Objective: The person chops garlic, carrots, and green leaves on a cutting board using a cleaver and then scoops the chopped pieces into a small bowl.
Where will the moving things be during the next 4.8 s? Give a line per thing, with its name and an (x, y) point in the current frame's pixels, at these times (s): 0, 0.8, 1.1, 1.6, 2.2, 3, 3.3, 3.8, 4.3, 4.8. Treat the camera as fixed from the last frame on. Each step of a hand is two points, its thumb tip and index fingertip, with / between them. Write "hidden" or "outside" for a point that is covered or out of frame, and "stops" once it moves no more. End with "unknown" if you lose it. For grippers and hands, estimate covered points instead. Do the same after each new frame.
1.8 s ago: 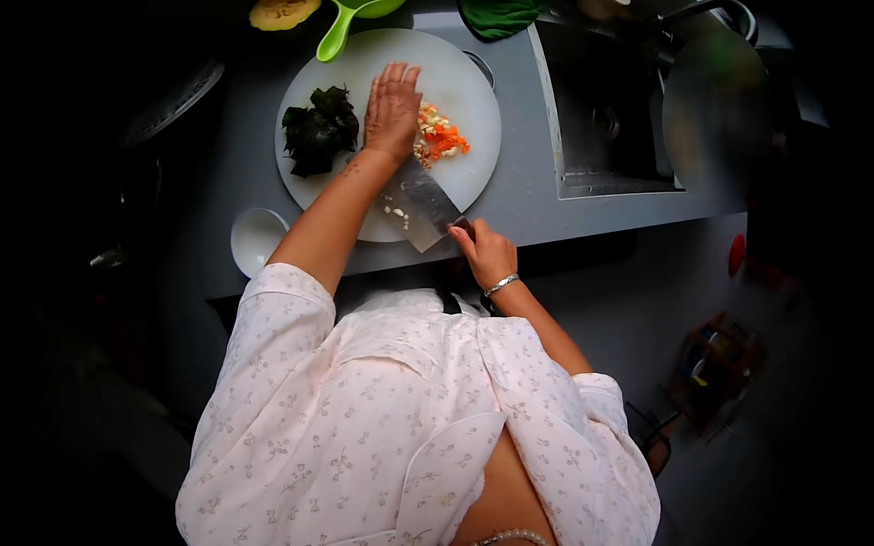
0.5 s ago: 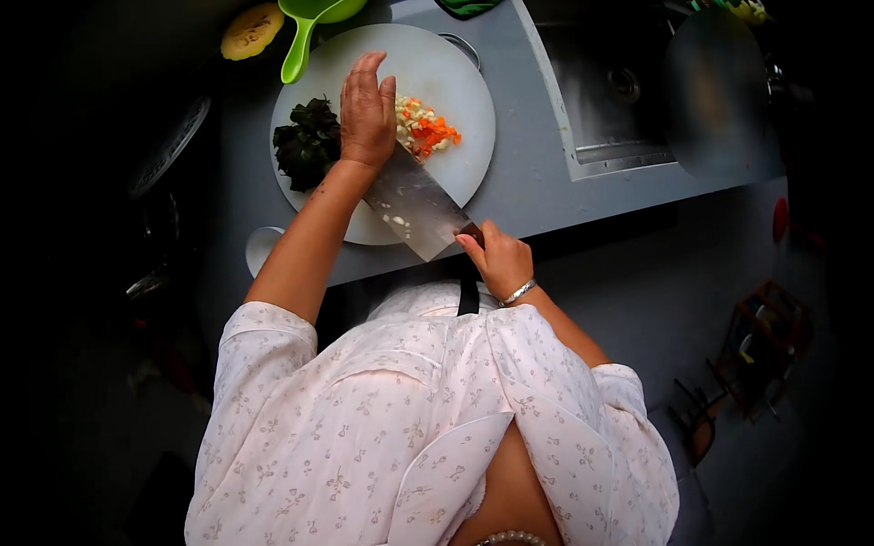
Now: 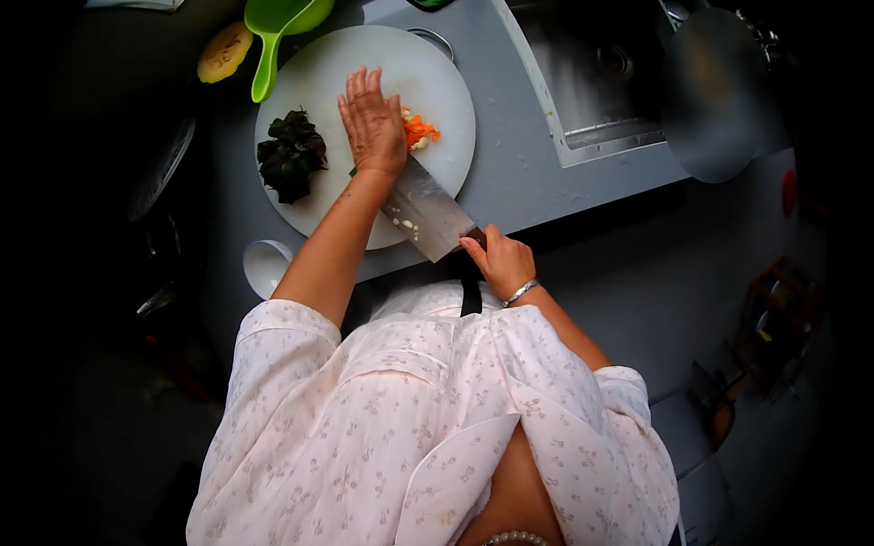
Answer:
steel cleaver with brown handle: (421, 207) (420, 201) (422, 154) (389, 128) (360, 173) (395, 179) (393, 156) (397, 135) (399, 137) (388, 122)
left hand: (397, 99)/(379, 71) (393, 91)/(370, 66) (240, 105)/(237, 83) (294, 171)/(299, 159) (262, 170)/(265, 157) (352, 143)/(357, 133) (316, 103)/(334, 106) (314, 77)/(326, 85) (320, 93)/(329, 100) (310, 83)/(322, 90)
right hand: (462, 241)/(489, 246) (467, 238)/(492, 239) (488, 220)/(511, 218) (452, 198)/(485, 194) (457, 213)/(469, 205) (502, 189)/(497, 174) (498, 191)/(487, 163) (484, 150)/(475, 127) (461, 137)/(471, 131) (453, 110)/(463, 105)

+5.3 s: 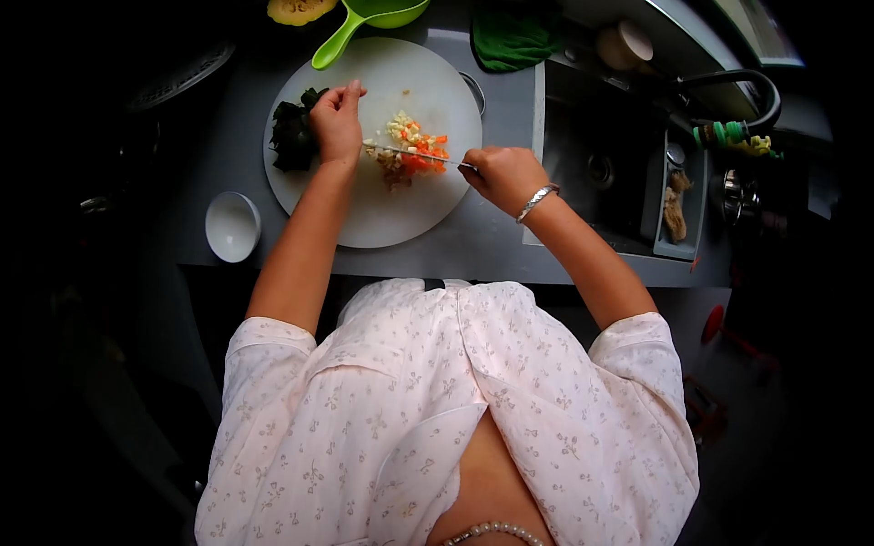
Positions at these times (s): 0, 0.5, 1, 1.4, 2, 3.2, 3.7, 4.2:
left hand: (356, 82)/(362, 89) (351, 86)/(357, 94) (357, 98)/(361, 106) (358, 89)/(362, 97) (354, 99)/(359, 107) (369, 67)/(373, 76) (376, 62)/(379, 72) (406, 129)/(409, 128)
right hand: (467, 170)/(478, 170) (466, 178)/(475, 178) (464, 182)/(473, 180) (462, 174)/(472, 172) (460, 180)/(468, 178) (457, 181)/(465, 179) (460, 172)/(468, 173) (475, 189)/(476, 173)

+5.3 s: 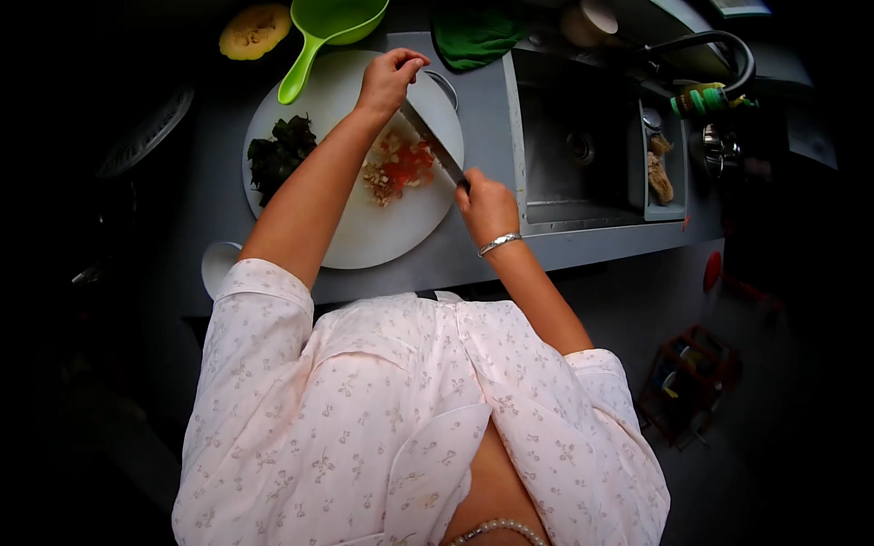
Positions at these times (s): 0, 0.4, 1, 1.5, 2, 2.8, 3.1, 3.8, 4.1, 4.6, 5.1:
steel cleaver with brown handle: (427, 135) (424, 136) (406, 147) (400, 153) (397, 158) (385, 167) (389, 158) (383, 169) (392, 155) (395, 138) (395, 142)
left hand: (424, 60)/(430, 63) (422, 58)/(428, 61) (406, 64)/(408, 69) (393, 65)/(394, 69) (383, 70)/(386, 74) (363, 85)/(367, 86) (361, 75)/(364, 77) (355, 89)/(357, 91) (357, 76)/(360, 77) (357, 60)/(360, 61) (353, 65)/(356, 67)
right hand: (465, 185)/(470, 185) (457, 187)/(463, 188) (436, 195)/(443, 193) (435, 201)/(438, 198) (431, 205)/(433, 200) (426, 208)/(430, 205) (431, 202)/(432, 192) (428, 204)/(434, 200) (438, 191)/(443, 187) (443, 175)/(448, 173) (443, 172)/(450, 170)

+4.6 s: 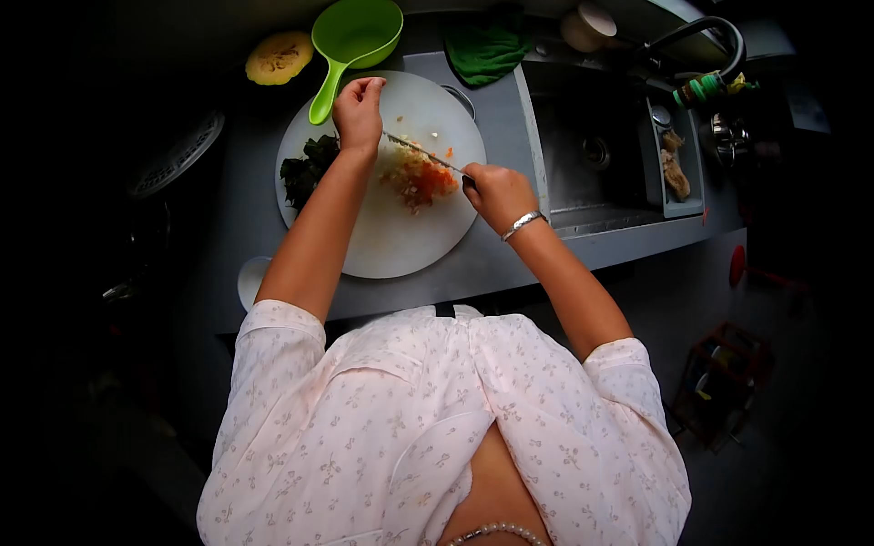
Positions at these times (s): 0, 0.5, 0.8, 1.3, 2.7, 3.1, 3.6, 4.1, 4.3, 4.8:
steel cleaver with brown handle: (421, 152) (421, 155) (416, 163) (419, 126) (414, 201) (416, 190) (413, 195) (409, 210) (410, 213) (403, 219)
left hand: (379, 80)/(382, 82) (375, 85)/(378, 87) (373, 98)/(376, 100) (363, 81)/(368, 83) (362, 133)/(365, 134) (360, 131)/(363, 130) (353, 142)/(358, 142) (346, 160)/(351, 159) (346, 164)/(352, 162) (336, 171)/(342, 167)
right hand: (468, 183)/(473, 181) (468, 182)/(474, 179) (464, 190)/(469, 189) (475, 140)/(473, 136) (463, 221)/(461, 214) (470, 206)/(474, 205) (469, 209)/(472, 208) (468, 220)/(471, 219) (467, 221)/(472, 221) (458, 223)/(462, 221)

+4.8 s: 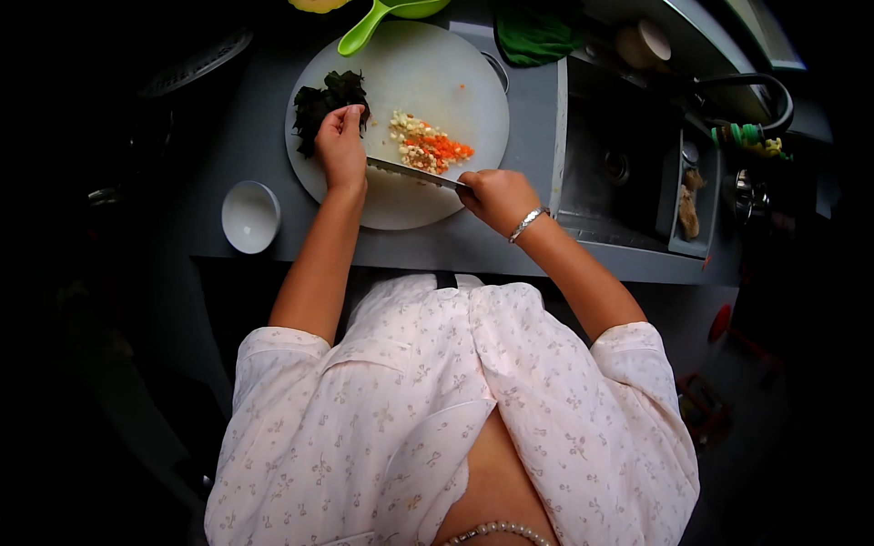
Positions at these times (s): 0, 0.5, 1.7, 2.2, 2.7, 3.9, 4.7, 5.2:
steel cleaver with brown handle: (410, 173) (429, 136) (438, 132) (437, 132) (434, 133) (431, 124) (364, 135) (364, 130)
bunch of dark green leaves: (320, 111) (320, 111) (320, 111) (320, 111) (320, 111) (343, 123) (337, 134) (338, 132)
left hand: (353, 107)/(361, 106) (366, 65)/(372, 66) (385, 62)/(387, 65) (382, 62)/(384, 65) (379, 69)/(383, 71) (347, 134)/(355, 117) (339, 145)/(335, 126) (333, 146)/(332, 133)
right hand: (466, 191)/(471, 191) (483, 159)/(488, 158) (490, 154)/(495, 155) (489, 151)/(496, 151) (489, 152)/(493, 154) (479, 181)/(481, 177) (402, 193)/(414, 193) (403, 186)/(411, 186)

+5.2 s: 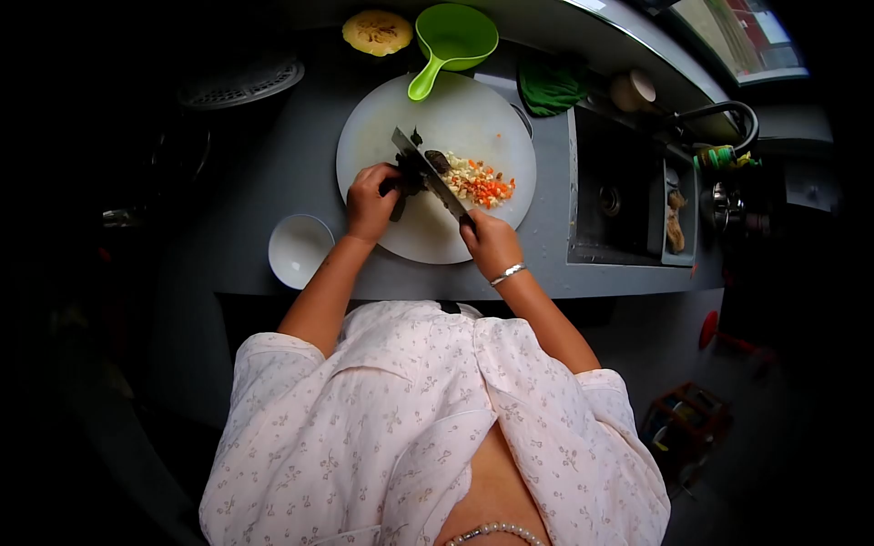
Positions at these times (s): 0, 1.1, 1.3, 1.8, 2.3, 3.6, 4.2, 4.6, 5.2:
steel cleaver with brown handle: (427, 172) (488, 154) (493, 156) (493, 158) (468, 164) (454, 166) (455, 160) (438, 167) (438, 168)
bunch of dark green leaves: (411, 172) (438, 162) (442, 170) (437, 167) (439, 179) (439, 186) stops
left hand: (395, 186)/(396, 173) (427, 177)/(435, 163) (428, 182)/(437, 170) (435, 166)/(456, 147) (431, 188)/(438, 173) (427, 184)/(424, 172) (431, 198)/(436, 187) (429, 195)/(428, 194) (425, 194)/(428, 191)
right hand: (464, 223)/(469, 224) (505, 210)/(506, 215) (512, 212)/(512, 217) (510, 211)/(512, 219) (490, 221)/(492, 224) (473, 221)/(480, 224) (477, 219)/(481, 219) (454, 226)/(464, 227) (463, 227)/(469, 227)

